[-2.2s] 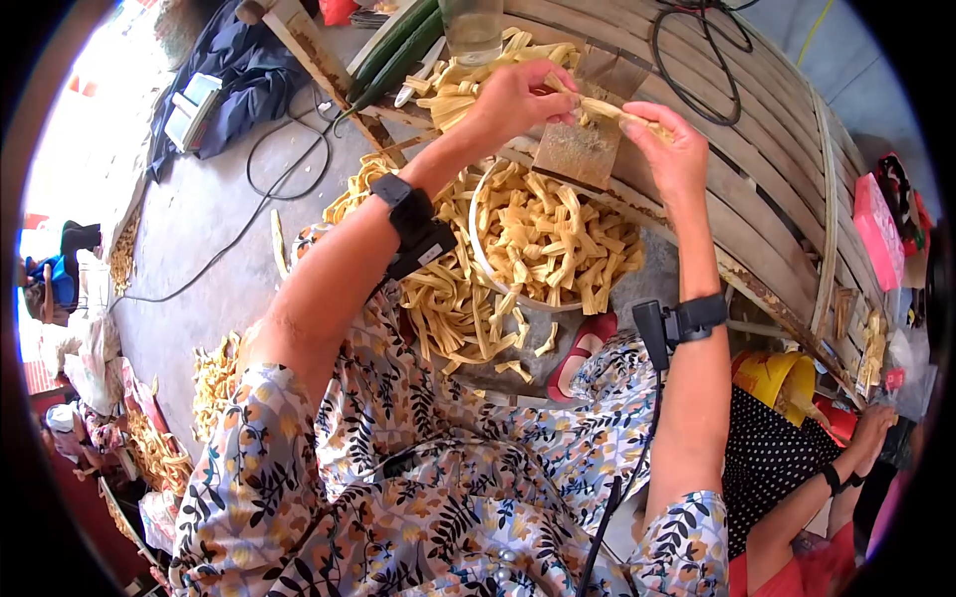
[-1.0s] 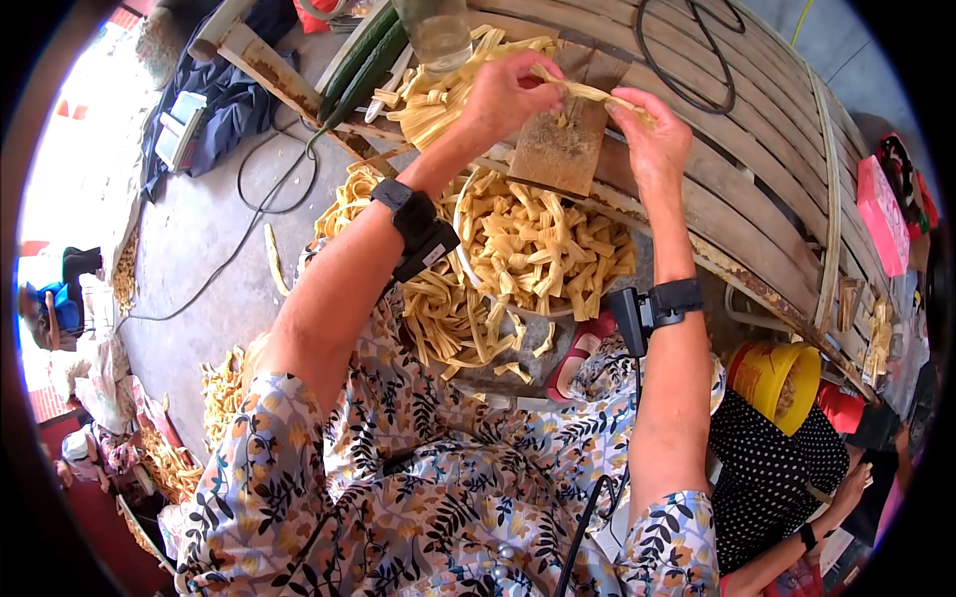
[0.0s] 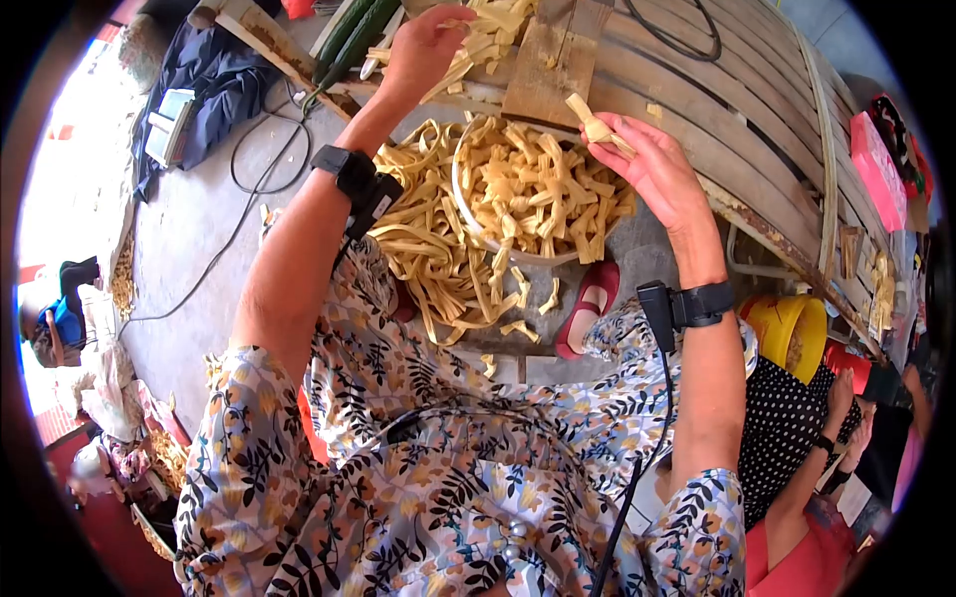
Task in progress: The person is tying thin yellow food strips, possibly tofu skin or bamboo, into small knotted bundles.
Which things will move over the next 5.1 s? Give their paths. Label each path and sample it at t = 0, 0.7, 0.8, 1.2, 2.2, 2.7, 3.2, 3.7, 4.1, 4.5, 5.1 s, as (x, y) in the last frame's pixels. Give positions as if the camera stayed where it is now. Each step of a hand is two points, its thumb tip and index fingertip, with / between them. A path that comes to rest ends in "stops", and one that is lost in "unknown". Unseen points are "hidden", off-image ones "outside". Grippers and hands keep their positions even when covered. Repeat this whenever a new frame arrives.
long yellow tofu skin strip: hidden hidden hidden hidden hidden hidden (443, 183) (484, 191) (522, 231) (564, 224) (526, 139)
left hand: (471, 29)/(475, 16) (495, 154)/(497, 142) (467, 153)/(466, 145) (407, 166)/(410, 166) (442, 156)/(439, 157) (404, 223)/(404, 217) (434, 195)/(437, 187) (298, 98)/(302, 93) (538, 261)/(533, 240) (530, 234)/(521, 224) (514, 154)/(526, 171)
right hand: (622, 123)/(596, 117) (557, 175)/(559, 145) (538, 171)/(538, 144) (510, 159)/(511, 137) (516, 157)/(515, 132) (526, 156)/(519, 142) (445, 183)/(447, 169) (572, 269)/(555, 270) (538, 245)/(533, 228) (596, 205)/(582, 213) (511, 167)/(487, 152)

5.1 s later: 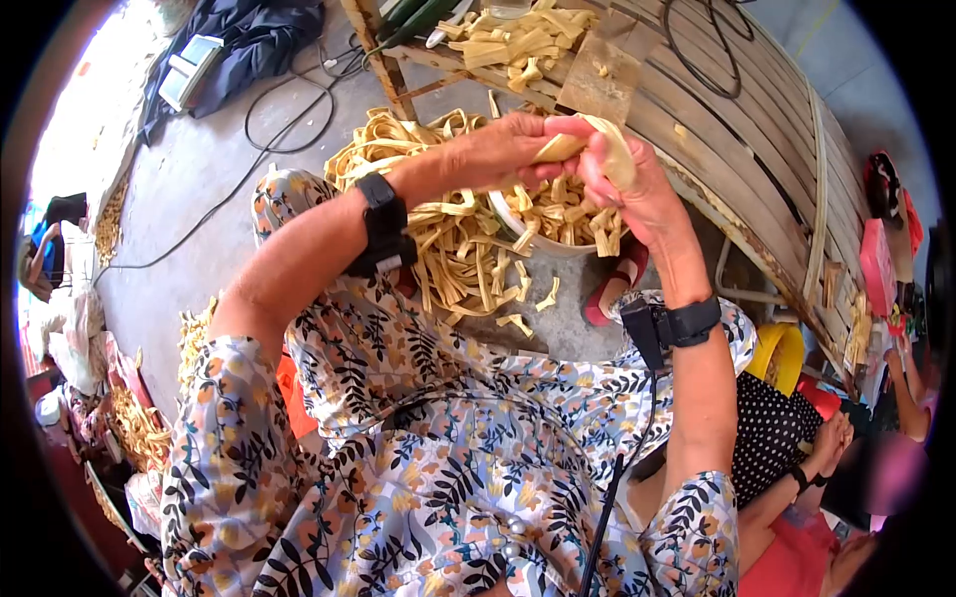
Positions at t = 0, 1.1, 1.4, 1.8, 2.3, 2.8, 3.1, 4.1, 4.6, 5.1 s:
long yellow tofu skin strip: (592, 131) (592, 151) (579, 144) (589, 143) (606, 148) (598, 148) (613, 100) (599, 44) (629, 142) (596, 145)
yellow tofu skin knot: hidden hidden hidden hidden hidden hidden hidden (663, 84) (683, 131) hidden
left hand: (573, 143)/(577, 162) (590, 134)/(583, 140) (572, 148)/(573, 140) (567, 139)/(577, 156) (582, 150)/(590, 171) (579, 142)/(586, 164) (580, 96)/(573, 106) (590, 39)/(579, 49) (625, 144)/(622, 129) (573, 114)/(578, 117)
right hand: (585, 151)/(556, 135) (576, 148)/(571, 156) (583, 159)/(578, 150) (697, 123)/(685, 119) (639, 126)/(628, 124) (612, 138)/(609, 137) (652, 97)/(651, 98) (652, 78)/(651, 81) (627, 113)/(617, 124) (611, 158)/(583, 157)

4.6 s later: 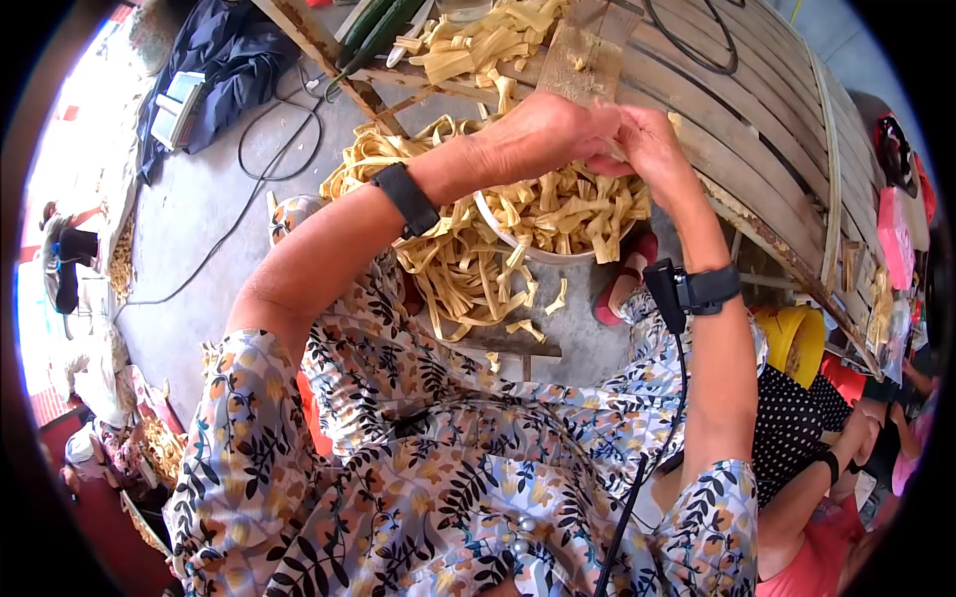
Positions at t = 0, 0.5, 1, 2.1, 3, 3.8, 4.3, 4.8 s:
long yellow tofu skin strip: (609, 142) (571, 152) (595, 122) (587, 112) (594, 117) (589, 29) (560, 41) (601, 150)
left hand: (604, 146)/(600, 130) (545, 121)/(553, 122) (601, 129)/(601, 168) (582, 118)/(578, 108) (578, 125)/(575, 152) (550, 21)/(548, 30) (540, 53)/(539, 53) (583, 153)/(591, 136)
right hand: (605, 110)/(597, 123) (584, 169)/(557, 168) (591, 123)/(572, 97) (595, 128)/(590, 120) (608, 116)/(604, 118) (636, 39)/(630, 47) (629, 76)/(630, 82) (594, 130)/(590, 142)

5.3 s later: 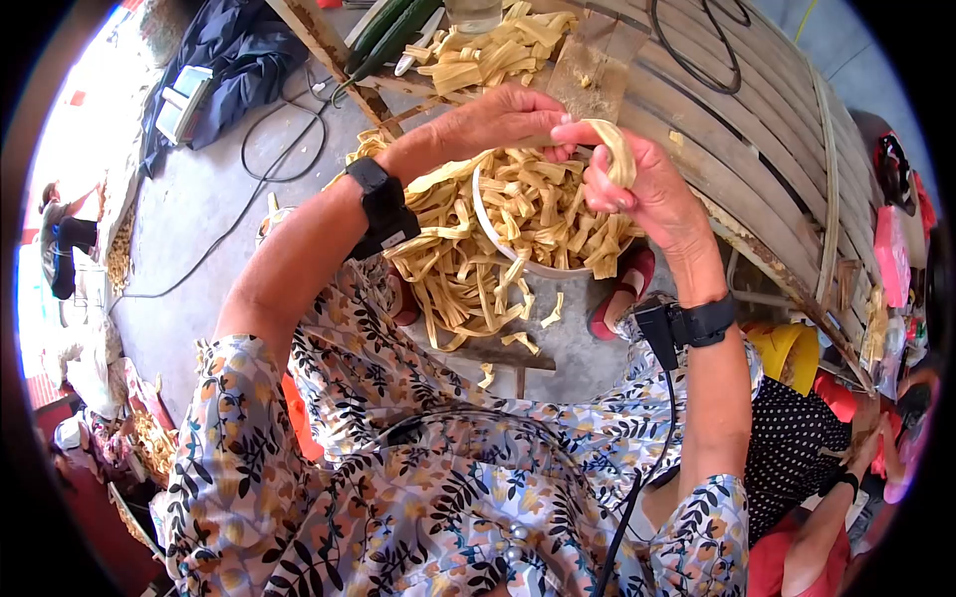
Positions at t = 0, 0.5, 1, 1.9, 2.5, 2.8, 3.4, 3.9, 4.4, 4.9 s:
long yellow tofu skin strip: (602, 137) (599, 141) (593, 153) (572, 142) (600, 130) (591, 134) (584, 133) (590, 71) (603, 38) (568, 65)
left hand: (568, 124)/(578, 135) (591, 135)/(604, 156) (593, 142)/(582, 131) (576, 131)/(576, 127) (574, 136)/(576, 148) (572, 138)/(572, 150) (565, 134)/(571, 154) (562, 72)/(564, 81) (579, 36)/(577, 42) (561, 73)/(564, 71)
right hand: (597, 161)/(561, 149) (590, 147)/(585, 125) (583, 148)/(583, 147) (584, 157)/(584, 143) (653, 117)/(649, 118) (623, 124)/(612, 124) (605, 135)/(596, 126) (642, 77)/(631, 80) (645, 49)/(639, 57) (647, 94)/(637, 113)

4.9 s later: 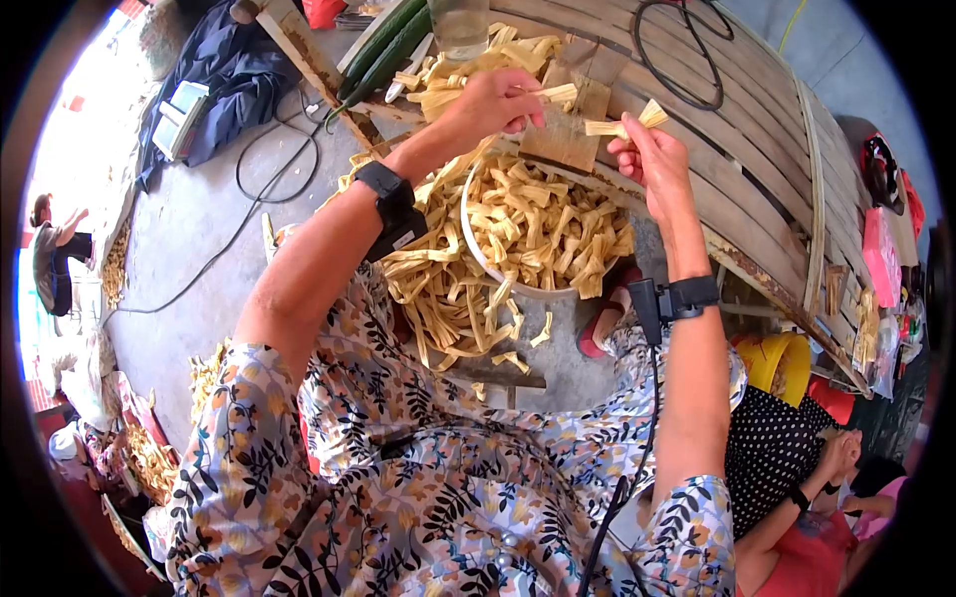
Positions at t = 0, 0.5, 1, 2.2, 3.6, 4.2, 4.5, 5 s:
long yellow tofu skin strip: (550, 94) (595, 189) (575, 169) (572, 176) (598, 163) (596, 167) (592, 172) (591, 159)
left hand: (544, 102)/(547, 100) (579, 195)/(584, 182) (547, 170)/(545, 174) (571, 156)/(563, 164) (575, 174)/(580, 195) (595, 185)/(590, 201) (581, 169)/(587, 186) (574, 170)/(577, 186)
right hand: (625, 119)/(616, 137) (598, 158)/(597, 166) (626, 181)/(622, 180) (568, 178)/(566, 184) (643, 140)/(641, 147) (615, 144)/(612, 145) stops

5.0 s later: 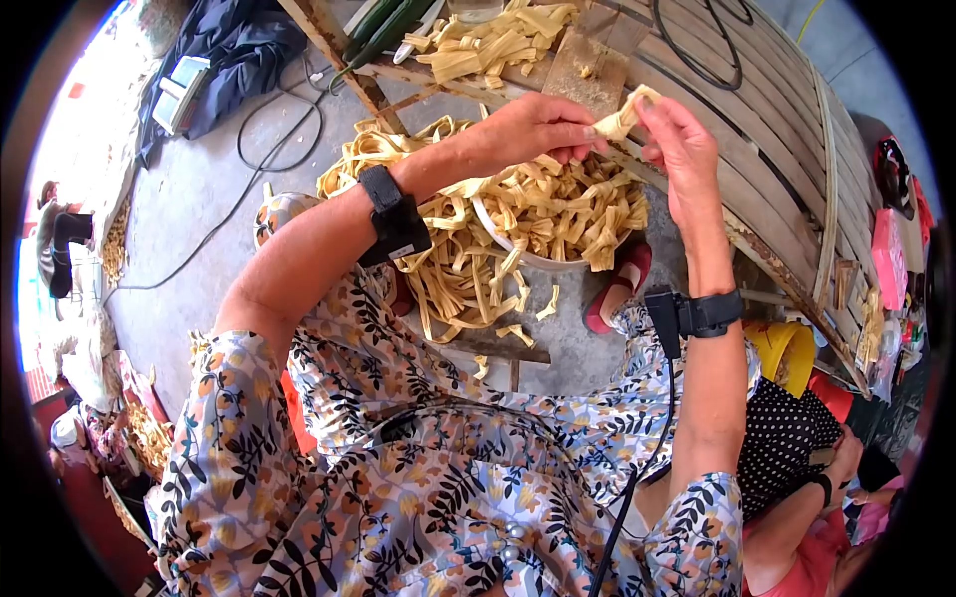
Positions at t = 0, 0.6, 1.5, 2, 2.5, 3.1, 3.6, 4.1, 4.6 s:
long yellow tofu skin strip: (612, 125) (602, 119) (595, 36) (589, 98) (589, 121) (607, 163) (592, 155) (603, 137) (597, 138)
left hand: (594, 135)/(595, 153) (581, 122)/(578, 143) (577, 28)/(565, 41) (580, 106)/(578, 115) (568, 124)/(568, 124) (595, 123)/(595, 130) (593, 148)/(619, 177) (596, 117)/(592, 126) (594, 119)/(597, 127)
right hand: (639, 105)/(635, 107) (626, 111)/(622, 108) (637, 52)/(638, 58) (620, 145)/(620, 134) (656, 122)/(642, 105) (611, 201)/(583, 214) (582, 166)/(578, 145) (597, 139)/(598, 136) (620, 126)/(617, 117)

